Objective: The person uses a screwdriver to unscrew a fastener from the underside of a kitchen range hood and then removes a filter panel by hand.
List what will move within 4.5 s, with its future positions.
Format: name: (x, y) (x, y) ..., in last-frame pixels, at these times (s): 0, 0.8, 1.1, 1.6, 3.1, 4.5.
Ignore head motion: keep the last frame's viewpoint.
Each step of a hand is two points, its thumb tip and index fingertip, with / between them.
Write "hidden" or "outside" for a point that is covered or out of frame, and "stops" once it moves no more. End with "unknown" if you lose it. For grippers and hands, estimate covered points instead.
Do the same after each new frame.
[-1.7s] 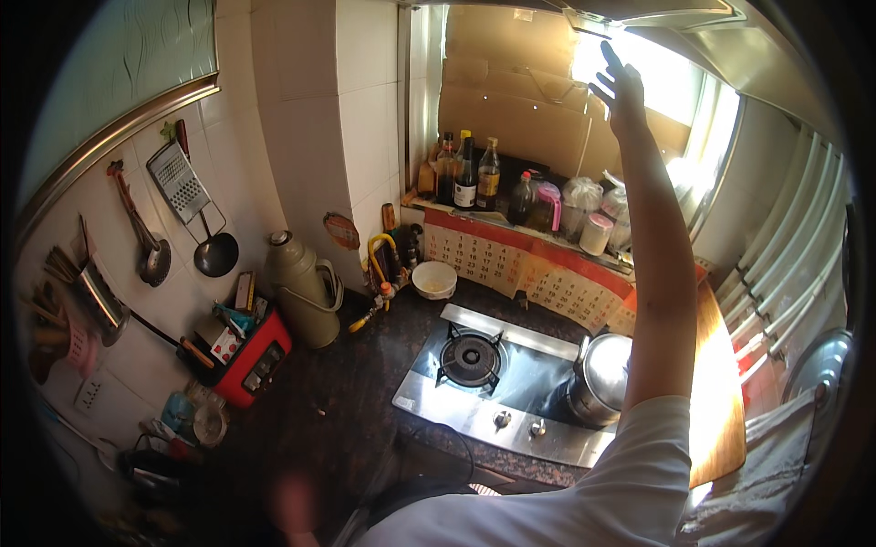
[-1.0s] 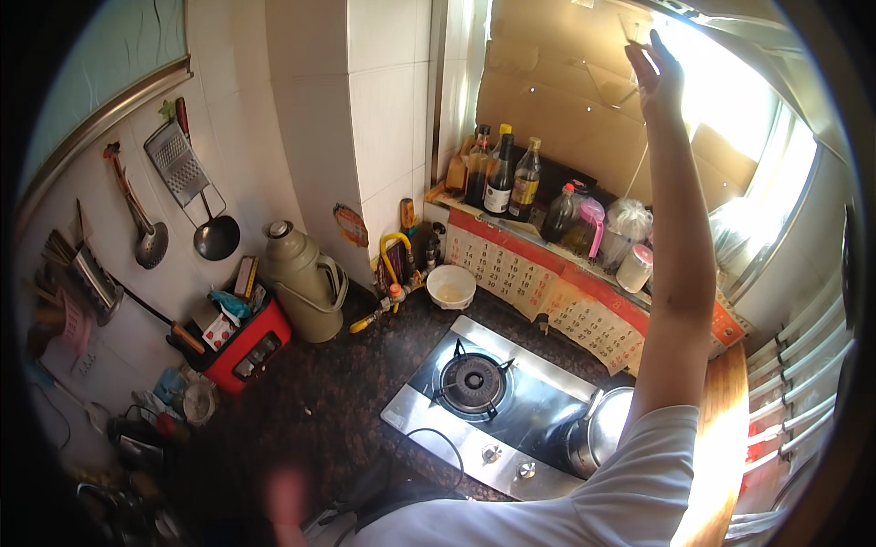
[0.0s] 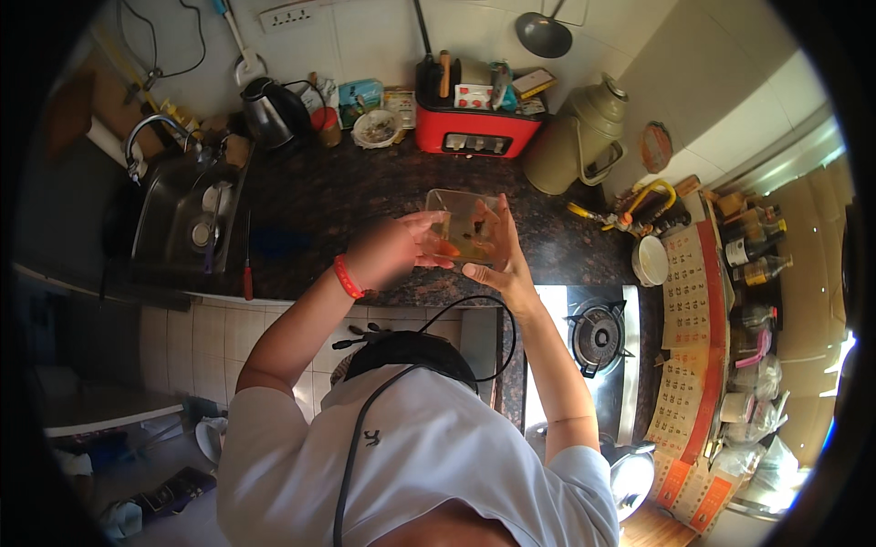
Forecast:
clear plastic oil cup: (465, 228) (313, 203) (310, 185) hidden (312, 175) hidden
long red-handled screwdriver: (248, 257) hidden hidden hidden (249, 253) (700, 395)
left hand: (426, 230)/(447, 216) (298, 208)/(304, 205) (306, 182)/(314, 185) (309, 181)/(318, 183) (254, 271)/(246, 265) (608, 349)/(622, 351)
right hand: (470, 270)/(507, 198) (548, 379)/(583, 360) (539, 407)/(575, 400) (543, 406)/(578, 400) (529, 353)/(530, 345) (609, 366)/(614, 355)

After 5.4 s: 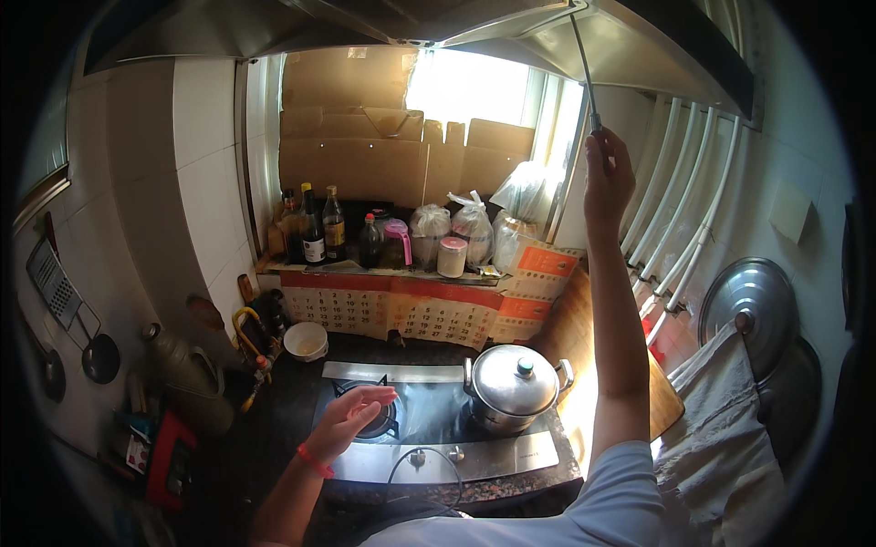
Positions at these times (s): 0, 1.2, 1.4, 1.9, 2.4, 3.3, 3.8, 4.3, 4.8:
long red-handled screwdriver: (594, 115) (588, 102) (586, 103) (585, 102) (583, 101) (576, 96) (577, 145) (584, 103) (573, 90)
left hand: (379, 405)/(390, 392) (280, 428)/(288, 420) (281, 430)/(289, 422) (283, 434)/(292, 425) (284, 436)/(292, 427) (284, 427)/(291, 418) (348, 364)/(362, 352) (537, 148)/(539, 128) (576, 94)/(583, 103)
right hand: (589, 144)/(597, 133) (582, 126)/(585, 118) (581, 125)/(583, 118) (582, 125)/(582, 118) (578, 123)/(579, 117) (585, 118)/(565, 107) (582, 115)/(582, 129) (580, 119)/(574, 127) (583, 112)/(555, 115)

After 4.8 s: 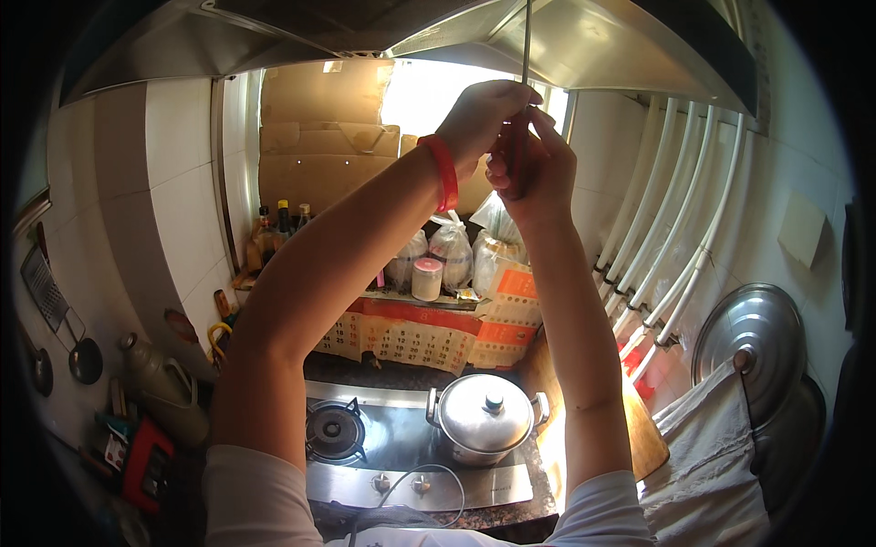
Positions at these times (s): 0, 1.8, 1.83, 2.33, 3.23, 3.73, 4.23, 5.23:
long red-handled screwdriver: (524, 90) (549, 379) (546, 380) (371, 381) (249, 416) (253, 414) (317, 427) (409, 361)
steel pot with green-knobbed lid: (485, 418) (467, 415) (462, 415) (294, 434) (210, 459) stops
olive-green thermos flask: (163, 390) (163, 390) (163, 390) (163, 390) (163, 390) (163, 390) (163, 374) (155, 370)
left hand: (527, 94)/(539, 105) (416, 410)/(416, 409) (408, 411)/(408, 411) (232, 448)/(238, 443) (167, 477)/(169, 471) (145, 430)/(120, 413) (149, 340)/(127, 320) (135, 346)/(119, 333)
right hand: (538, 116)/(503, 122) (527, 398)/(532, 379) (524, 396)/(529, 378) (355, 406)/(356, 388) (245, 439)/(241, 423) (254, 436)/(243, 418) (311, 449)/(301, 432) (408, 380)/(412, 382)

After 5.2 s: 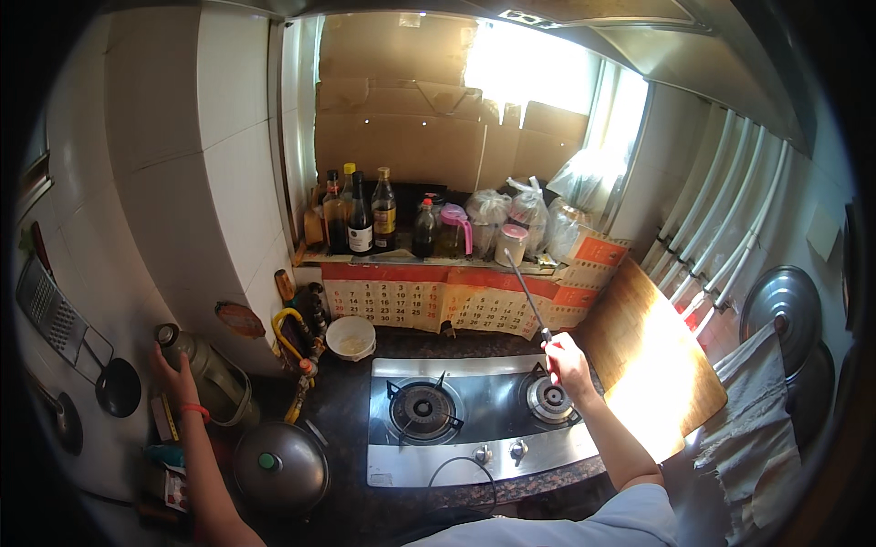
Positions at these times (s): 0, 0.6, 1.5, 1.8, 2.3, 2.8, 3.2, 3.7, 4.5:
long red-handled screwdriver: (543, 330) (695, 153) (694, 120) (688, 118) (689, 117) (691, 116) stops
left hand: (179, 354)/(155, 342) (289, 301)/(286, 277) (396, 321)/(400, 299) (385, 324)/(389, 304) (394, 322)/(400, 307) (404, 327)/(410, 315) (404, 327)/(412, 316) (524, 222)/(529, 209) (691, 112)/(694, 119)
right hand: (546, 348)/(545, 350) (685, 176)/(694, 159) (690, 140)/(691, 123) (687, 138)/(684, 122) (682, 135)/(686, 124) (693, 137)/(688, 125) (685, 126)/(683, 134) (695, 121)/(677, 124) (684, 146)/(682, 142)

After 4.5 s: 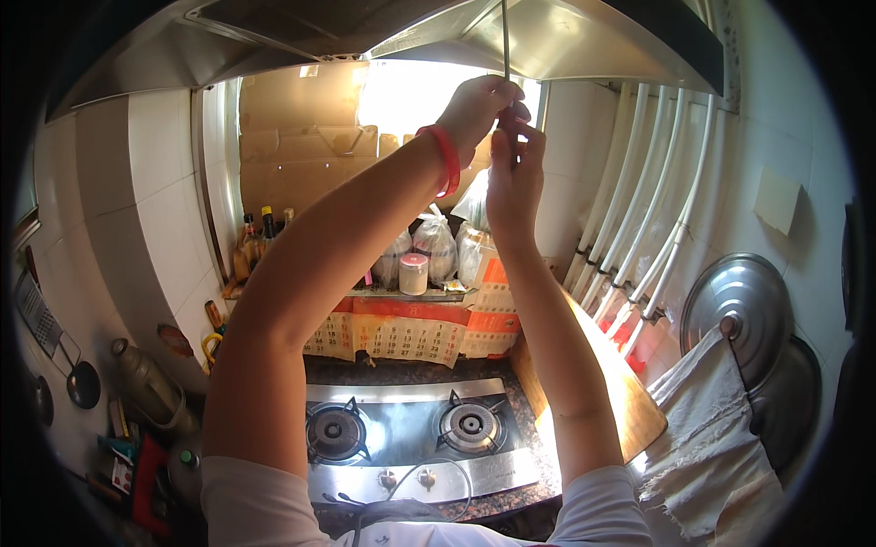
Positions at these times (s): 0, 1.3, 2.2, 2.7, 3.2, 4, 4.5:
left hand: (513, 91)/(523, 99) (524, 93)/(522, 105) (525, 106)/(510, 106) (524, 103)/(508, 117) (511, 92)/(519, 105) (509, 113)/(501, 124) (524, 117)/(511, 132)
right hand: (497, 132)/(509, 129) (515, 122)/(515, 122) (529, 129)/(511, 129) (517, 122)/(513, 133) (525, 140)/(486, 131) (504, 139)/(482, 142) (503, 141)/(515, 148)

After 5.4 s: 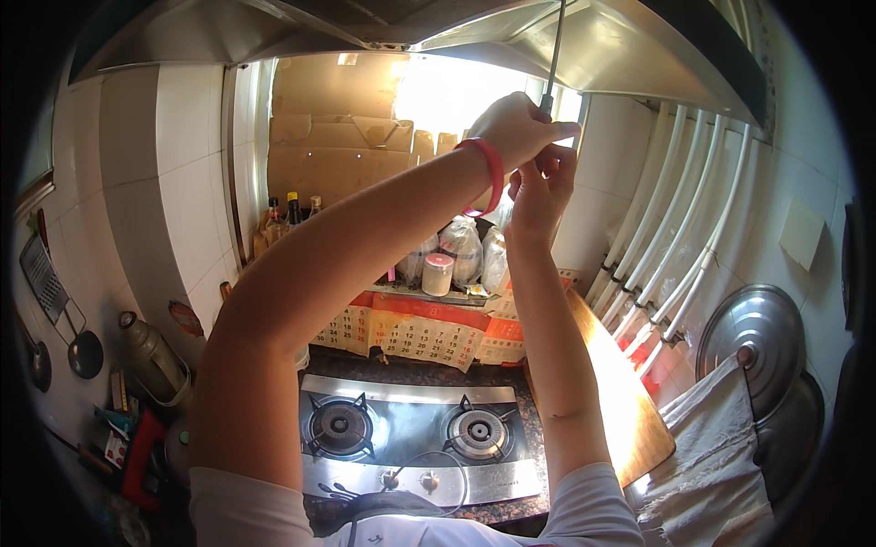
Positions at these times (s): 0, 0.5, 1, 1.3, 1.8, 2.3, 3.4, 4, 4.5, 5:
long red-handled screwdriver: (547, 101) (546, 98) (555, 101) (551, 102) (564, 96) (549, 98) (558, 101) (563, 100) (567, 92) (563, 99)
left hand: (564, 125)/(542, 134) (563, 118)/(548, 128) (559, 122)/(556, 141) (562, 125)/(549, 145) (579, 104)/(575, 136) (571, 129)/(540, 139) (566, 118)/(560, 135) (573, 105)/(572, 121) (583, 97)/(578, 110) (584, 116)/(556, 120)
right hand: (519, 142)/(532, 151) (549, 148)/(531, 150) (566, 159)/(535, 152) (539, 153)/(545, 158) (579, 160)/(556, 143) (537, 147)/(542, 149) (562, 149)/(547, 146) (580, 145)/(550, 123) (569, 132)/(567, 134) (548, 125)/(560, 131)

